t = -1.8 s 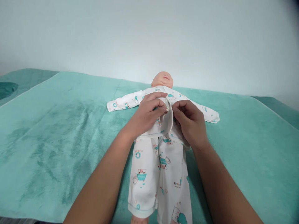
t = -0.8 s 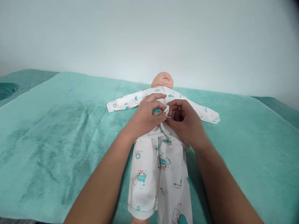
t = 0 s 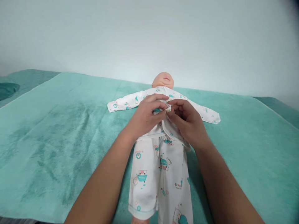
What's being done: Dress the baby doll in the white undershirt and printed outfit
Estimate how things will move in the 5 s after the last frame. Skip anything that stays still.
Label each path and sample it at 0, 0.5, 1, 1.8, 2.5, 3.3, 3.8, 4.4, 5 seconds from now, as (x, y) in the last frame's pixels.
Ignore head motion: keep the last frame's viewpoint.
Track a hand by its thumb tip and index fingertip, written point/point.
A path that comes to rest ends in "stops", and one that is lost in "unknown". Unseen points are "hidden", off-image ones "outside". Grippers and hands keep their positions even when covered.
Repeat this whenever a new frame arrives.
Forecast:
left hand: (165, 111)/(168, 115) (165, 112)/(167, 114) (165, 112)/(168, 113) (166, 110)/(167, 113) (162, 111)/(164, 116) (152, 105)/(153, 112) (144, 99)/(147, 103) (139, 105)/(142, 101) (131, 107)/(125, 97)
right hand: (168, 114)/(168, 105) (169, 114)/(168, 106) (171, 114)/(168, 107) (170, 115)/(168, 107) (170, 114)/(169, 107) (159, 139)/(169, 133) (167, 133)/(159, 132) (162, 145)/(158, 147) (192, 113)/(192, 112)

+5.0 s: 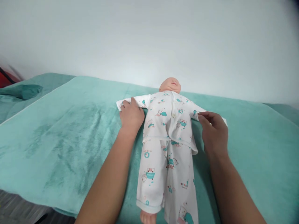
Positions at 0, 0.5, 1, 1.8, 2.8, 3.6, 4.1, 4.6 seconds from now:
printed baby pants: (167, 175) (167, 175) (167, 175) (167, 175) (166, 181) (175, 186) (169, 180) (167, 171)
left hand: (140, 109)/(134, 99) (136, 111)/(129, 100) (134, 142)/(135, 130) (154, 213)/(148, 191) (142, 213)/(138, 201) outside (153, 217)/(147, 200) (155, 208)/(149, 184)
right hand: (199, 117)/(198, 116) (205, 119)/(212, 115) (198, 136)/(199, 127) (167, 215)/(168, 207) outside outside outside (178, 220)/(178, 193)

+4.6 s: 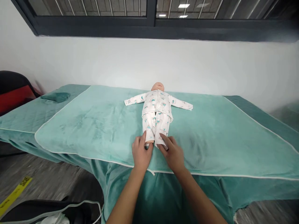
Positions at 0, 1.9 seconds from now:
left hand: (150, 142)/(146, 132) (150, 112)/(148, 107)
right hand: (160, 144)/(161, 135) (169, 104)/(169, 103)

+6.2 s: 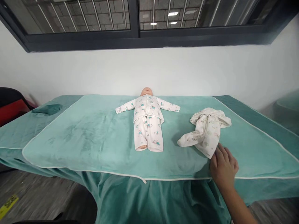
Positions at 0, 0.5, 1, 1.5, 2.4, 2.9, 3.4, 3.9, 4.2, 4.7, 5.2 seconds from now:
right hand: (213, 155)/(213, 146) (212, 141)/(213, 135) (195, 114)/(192, 110) (150, 97)/(150, 96) (147, 96)/(147, 98) (147, 94)/(148, 95) (146, 99)/(146, 99) (146, 100)/(147, 99) (145, 99)/(147, 99) (145, 100)/(147, 99) (145, 96)/(147, 100)

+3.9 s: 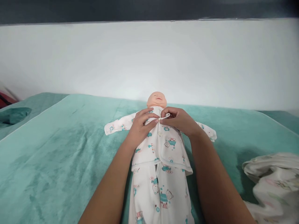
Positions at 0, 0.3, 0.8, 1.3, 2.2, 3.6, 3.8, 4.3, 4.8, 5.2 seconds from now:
left hand: (157, 120)/(160, 119) (158, 120)/(159, 119) (157, 121)/(159, 119) (155, 118)/(160, 118) (159, 138)/(159, 136) (159, 137)/(157, 137) (160, 137)/(157, 137) (162, 137)/(158, 135) (163, 136)/(159, 133) (163, 132)/(162, 129)
right hand: (161, 121)/(163, 120) (161, 121)/(162, 119) (161, 121)/(163, 120) (162, 117)/(164, 122) (163, 139)/(163, 137) (161, 134)/(161, 134) (161, 135)/(161, 134) (161, 135)/(164, 134) (163, 135)/(165, 135) (164, 132)/(166, 131)

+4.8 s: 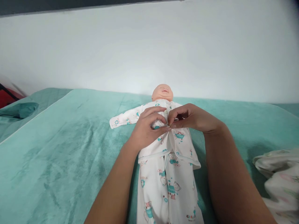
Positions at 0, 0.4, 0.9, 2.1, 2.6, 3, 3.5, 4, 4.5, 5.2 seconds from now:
printed baby shirt: (167, 132) (167, 132) (167, 132) (160, 129) (177, 131) (178, 130) (133, 128) (136, 137) (136, 138) (137, 133)
left hand: (170, 128)/(166, 126) (170, 125)/(170, 121) (168, 125)/(169, 121) (157, 116)/(155, 116) (146, 109)/(142, 109) (129, 108)/(128, 111) (115, 124)/(118, 117) (137, 114)/(143, 109) (139, 115)/(142, 107) (131, 111)/(135, 107)
right hand: (170, 127)/(172, 128) (172, 124)/(173, 124) (173, 124)/(175, 123) (176, 113)/(177, 118) (172, 100)/(177, 112) (173, 99)/(180, 113) (164, 109)/(165, 103) (175, 111)/(177, 110) (192, 109)/(189, 103) (194, 113)/(189, 107)

